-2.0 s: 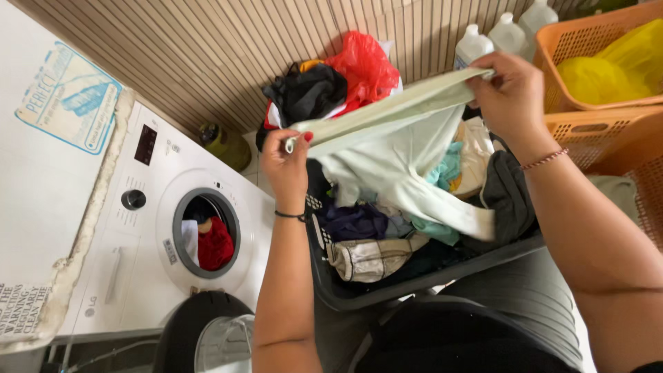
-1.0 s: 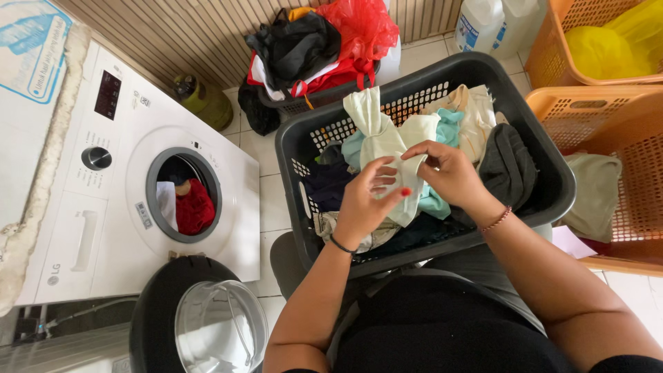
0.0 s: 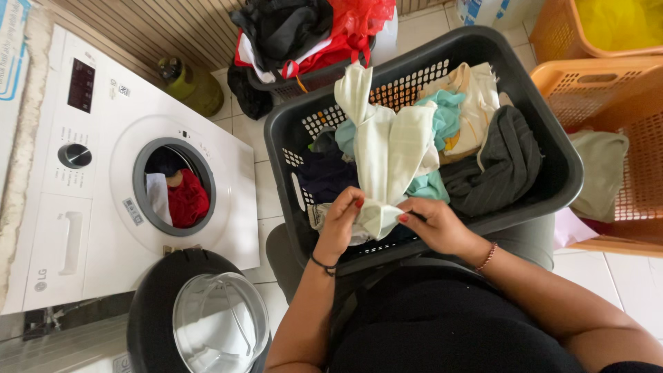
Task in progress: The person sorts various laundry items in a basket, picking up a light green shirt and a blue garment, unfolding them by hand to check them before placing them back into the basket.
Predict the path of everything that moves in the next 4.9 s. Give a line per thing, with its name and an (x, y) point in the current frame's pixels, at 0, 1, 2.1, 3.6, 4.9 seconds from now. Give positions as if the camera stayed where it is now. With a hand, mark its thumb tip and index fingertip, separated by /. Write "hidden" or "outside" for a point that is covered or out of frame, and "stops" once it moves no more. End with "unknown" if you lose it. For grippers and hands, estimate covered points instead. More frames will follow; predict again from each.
light green long-sleeved shirt: (388, 155) (386, 166) (382, 191) (388, 178) (384, 184)
left hand: (361, 200)/(364, 205) (381, 214)/(372, 201) (348, 191)/(352, 182) (373, 184)/(370, 173) (366, 193)/(351, 187)
right hand: (400, 219)/(397, 216) (413, 207)/(398, 194) (407, 215)/(412, 175) (383, 209)/(391, 187) (415, 179)/(407, 179)

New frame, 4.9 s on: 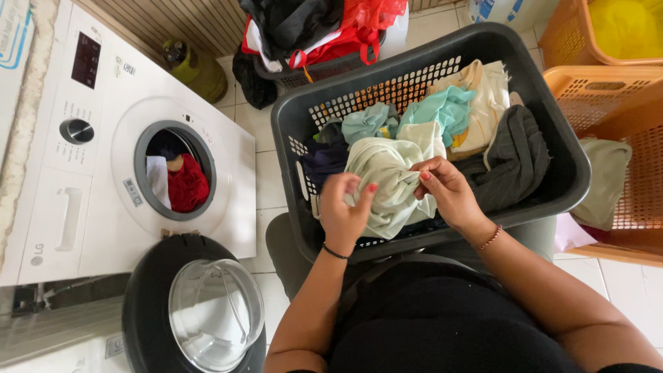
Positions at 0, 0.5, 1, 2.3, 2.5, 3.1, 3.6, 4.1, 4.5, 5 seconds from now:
left hand: (374, 184)/(358, 177) (374, 185)/(373, 189) (372, 182)/(375, 187) (386, 199)/(385, 178) (390, 194)/(379, 176) (388, 201)/(378, 198) (395, 200)/(388, 190) (397, 208)/(387, 175) (376, 195)/(379, 187) (354, 188)/(355, 180)
right hand: (423, 173)/(415, 172) (419, 172)/(411, 176) (399, 202)/(391, 188) (455, 178)/(456, 174) (448, 180)/(450, 183) (439, 174)/(440, 175) (410, 195)/(406, 191) (420, 197)/(424, 192) (455, 178)/(456, 174) (468, 170)/(474, 170)

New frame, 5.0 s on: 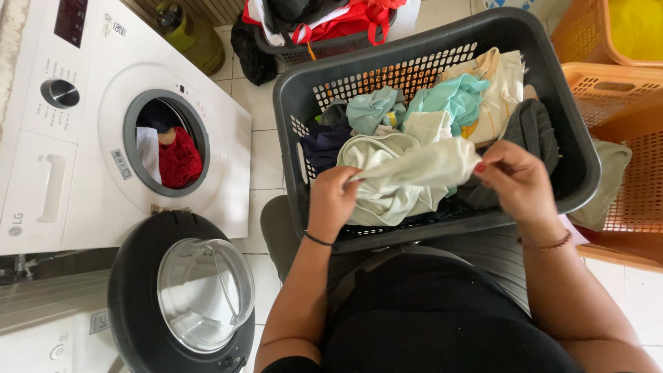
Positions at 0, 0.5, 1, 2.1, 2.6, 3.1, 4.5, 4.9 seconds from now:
light green long-sleeved shirt: (399, 172) (390, 162) (389, 163) (389, 163) (389, 163) (391, 164) (389, 167) (392, 156)
left hand: (357, 180)/(359, 171) (404, 198)/(401, 187) (397, 193)/(408, 189) (406, 211)/(404, 182) (400, 207)/(397, 193) (408, 219)/(414, 204) (377, 175)/(378, 171) (297, 155)/(297, 149)
right hand: (478, 167)/(484, 168) (424, 188)/(430, 182) (412, 199)/(415, 189) (428, 208)/(413, 188) (419, 203)/(415, 196) (417, 213)/(414, 198) (416, 180)/(427, 180) (495, 151)/(499, 151)

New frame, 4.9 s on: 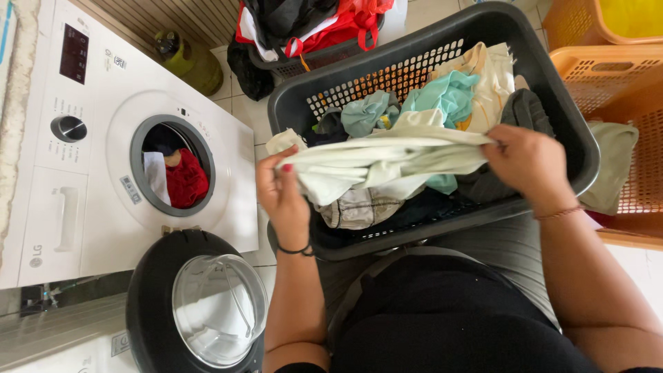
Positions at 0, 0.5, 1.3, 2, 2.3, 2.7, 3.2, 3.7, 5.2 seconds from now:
light green long-sleeved shirt: (383, 157) (400, 176) (397, 168) (389, 169) (385, 169) (393, 173) (386, 177) (377, 177) (379, 181)
left hand: (289, 165)/(289, 159) (363, 169)/(361, 164) (403, 189)/(391, 171) (357, 147)/(363, 133) (396, 185)/(391, 173) (352, 157)/(363, 160) (363, 158)/(372, 164) (359, 176)/(362, 163) (368, 174)/(366, 161)
right hand: (487, 143)/(491, 142) (472, 152)/(478, 146) (446, 138)/(443, 140) (402, 185)/(408, 172) (412, 172)/(423, 165) (423, 168)/(434, 161) (410, 173)/(398, 163) (410, 176)/(402, 175) (407, 189)/(413, 183)

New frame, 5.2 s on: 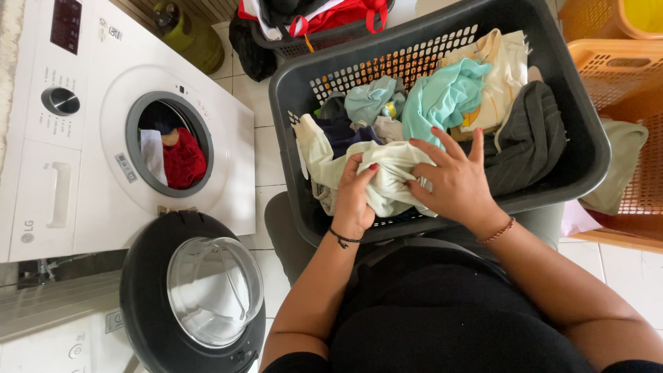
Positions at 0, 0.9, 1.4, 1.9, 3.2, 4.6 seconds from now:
left hand: (374, 166)/(372, 153) (378, 170)/(353, 155) (389, 174)/(387, 168) (371, 152)/(368, 158) (386, 182)/(381, 165) (393, 166)/(390, 167)
right hand: (414, 183)/(420, 177) (410, 183)/(419, 181) (405, 187)/(405, 178) (408, 186)/(416, 185) (449, 162)/(447, 168) (413, 194)/(421, 189)

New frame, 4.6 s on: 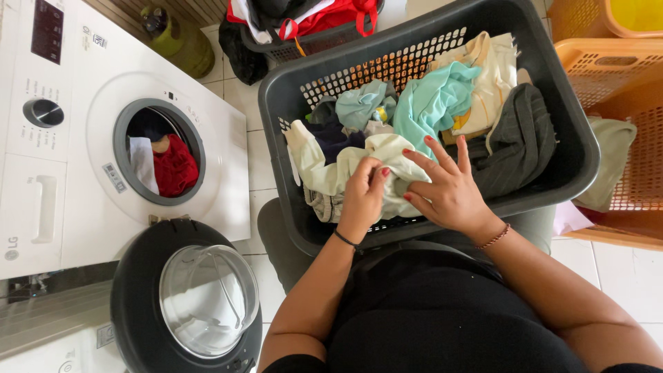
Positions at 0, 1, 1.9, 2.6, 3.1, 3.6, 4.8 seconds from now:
light green long-sleeved shirt: (383, 169) (388, 167) (388, 168) (386, 168) (383, 164) (388, 175) (406, 189)
left hand: (386, 169)/(384, 170) (412, 209)/(396, 163) (377, 168)/(392, 166) (390, 173)/(396, 174) (406, 210)/(408, 211) (410, 229)/(415, 216) (358, 206)/(355, 188)
right hand: (407, 197)/(414, 192) (431, 180)/(431, 170) (427, 193)/(422, 186) (423, 210)/(429, 204) (422, 210)/(434, 206) (416, 238)/(432, 228) (576, 121)/(574, 110)

